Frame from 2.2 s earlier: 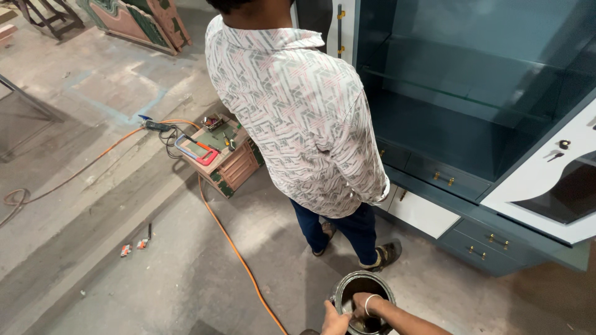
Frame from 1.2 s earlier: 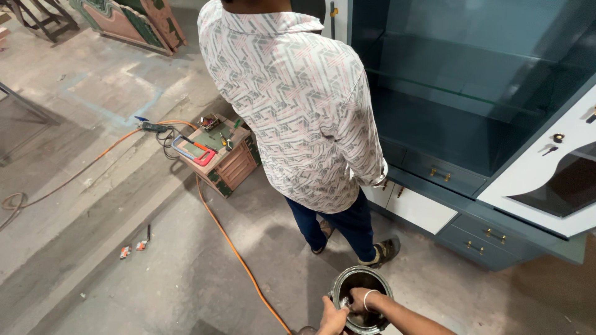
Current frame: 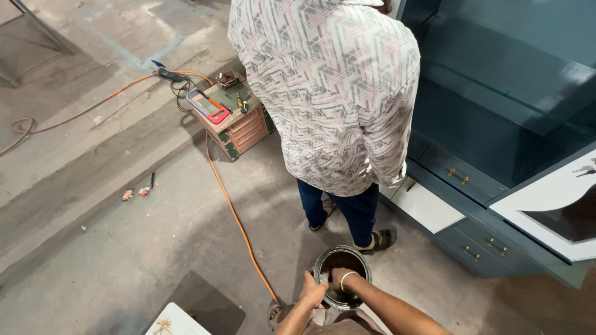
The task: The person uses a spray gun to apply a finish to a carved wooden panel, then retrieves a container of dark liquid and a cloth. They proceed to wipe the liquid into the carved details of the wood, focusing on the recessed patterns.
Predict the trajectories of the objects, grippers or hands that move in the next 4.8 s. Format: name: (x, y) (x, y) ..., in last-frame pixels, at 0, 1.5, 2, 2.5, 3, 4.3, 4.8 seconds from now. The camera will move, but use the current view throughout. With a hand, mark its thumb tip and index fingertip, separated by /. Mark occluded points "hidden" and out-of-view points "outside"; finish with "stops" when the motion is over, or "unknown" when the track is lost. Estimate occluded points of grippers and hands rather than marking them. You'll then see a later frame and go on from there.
dark metal can: (342, 277) (337, 283) (321, 271) (282, 247) (234, 218) (90, 151) (24, 135)
left hand: (326, 284)/(304, 270) (324, 285)/(303, 271) (307, 269)/(294, 258) (259, 243)/(252, 233) (207, 214)/(198, 210) (56, 146)/(45, 156) outside
right hand: (325, 287)/(336, 284) (325, 300)/(332, 296) (304, 281)/(313, 280) (265, 249)/(271, 250) (214, 220)/(222, 220) (66, 151)/(73, 151) (1, 136)/(8, 139)

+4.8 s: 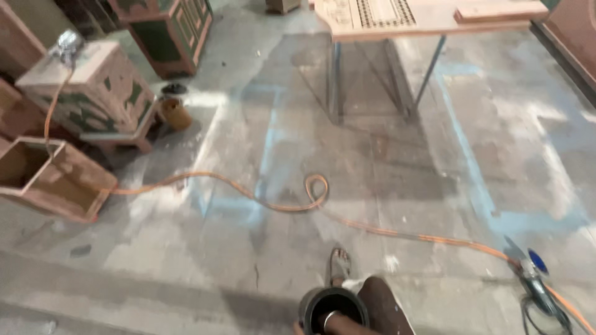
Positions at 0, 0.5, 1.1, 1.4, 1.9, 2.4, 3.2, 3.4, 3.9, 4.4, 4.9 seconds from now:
dark metal can: (333, 314) (316, 192) (284, 94) (266, 57) (280, 13) outside outside outside outside stops
left hand: (321, 319)/(303, 301) (305, 210)/(287, 206) (274, 106)/(266, 105) (258, 71)/(255, 71) (272, 26)/(269, 29) outside outside outside outside outside outside
right hand: (318, 325)/(319, 325) (306, 203)/(308, 207) (281, 124)/(288, 129) (265, 90)/(275, 95) (276, 51)/(284, 56) (301, 6)/(305, 11) outside outside outside outside outside

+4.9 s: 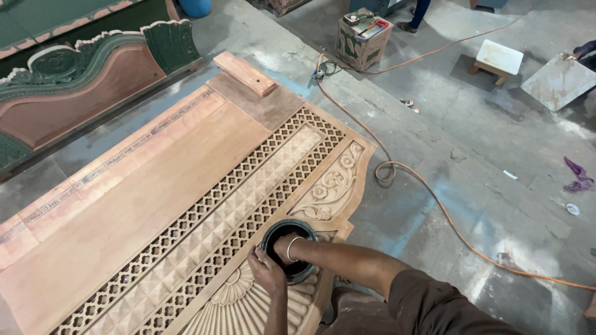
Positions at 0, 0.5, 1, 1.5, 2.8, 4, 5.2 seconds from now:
brown patterned cloth rag: hidden hidden (301, 262) (306, 253) (300, 245) (303, 241) (291, 242)
left hand: (258, 249)/(253, 246) (260, 248)/(258, 246) (260, 248)/(257, 245) (257, 251)/(258, 257) (262, 260)/(258, 264) (263, 261)/(261, 262) (265, 265)/(258, 260)
right hand: (283, 262)/(285, 254) (285, 258)/(286, 253) (284, 257)/(289, 251) (297, 266)/(290, 263) (280, 258)/(281, 252) (296, 254)/(296, 245) (287, 244)/(281, 244)

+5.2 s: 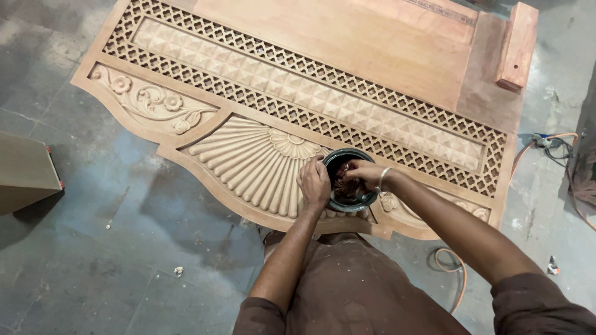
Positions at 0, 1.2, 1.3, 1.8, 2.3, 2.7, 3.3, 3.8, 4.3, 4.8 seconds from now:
brown patterned cloth rag: (347, 181) (341, 173) (341, 173) (345, 173) (350, 183) (348, 184) (341, 175) (355, 181) (346, 176) (337, 168)
left hand: (321, 163)/(321, 155) (323, 161)/(323, 158) (324, 162)/(323, 159) (316, 161)/(319, 160) (306, 155)/(310, 158) (308, 154)/(311, 156) (309, 161)/(310, 152) (310, 156)/(311, 148) (310, 153)/(313, 149) (311, 155)/(317, 155)
right hand: (344, 178)/(340, 172) (334, 182)/(333, 169) (332, 180)/(333, 170) (333, 180)/(345, 162) (344, 163)/(351, 168) (343, 175)/(345, 168) (340, 176)/(347, 179) (353, 175)/(354, 176) (340, 176)/(343, 170) (332, 173)/(337, 173)

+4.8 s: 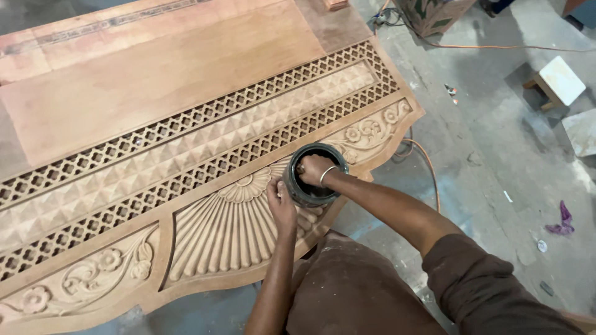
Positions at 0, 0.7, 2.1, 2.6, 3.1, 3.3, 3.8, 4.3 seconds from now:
brown patterned cloth rag: (301, 170) (305, 174) (322, 221) (267, 331) (277, 330) (286, 325) outside outside
left hand: (280, 183)/(282, 178) (282, 197)/(284, 193) (319, 233)/(312, 228) (263, 334)/(255, 327) (257, 332)/(241, 332) (276, 325)/(265, 318) outside outside
right hand: (301, 177)/(303, 173) (309, 178)/(307, 174) (310, 202)/(299, 210) (268, 314)/(266, 312) (279, 314)/(274, 315) (279, 320)/(273, 313) (278, 324)/(279, 318) (268, 332)/(265, 327)

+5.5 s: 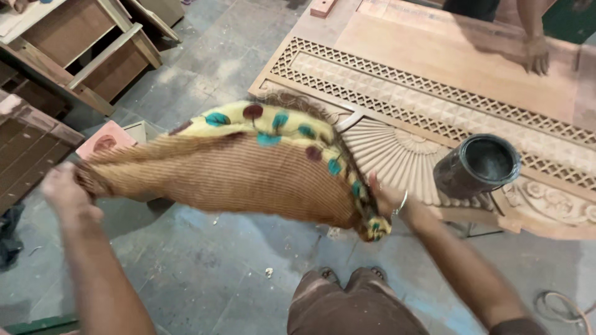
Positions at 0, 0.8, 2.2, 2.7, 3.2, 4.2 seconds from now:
brown patterned cloth rag: (247, 169) (357, 222) (449, 285) hidden hidden (443, 198)
left hand: (73, 168)/(72, 168) (336, 205)/(343, 206) (455, 270)/(452, 269) unknown
right hand: (372, 168)/(353, 165) (381, 220)/(373, 211) (476, 284)/(465, 269) (490, 226)/(484, 223) (537, 294)/(528, 288) (457, 191)/(459, 181)

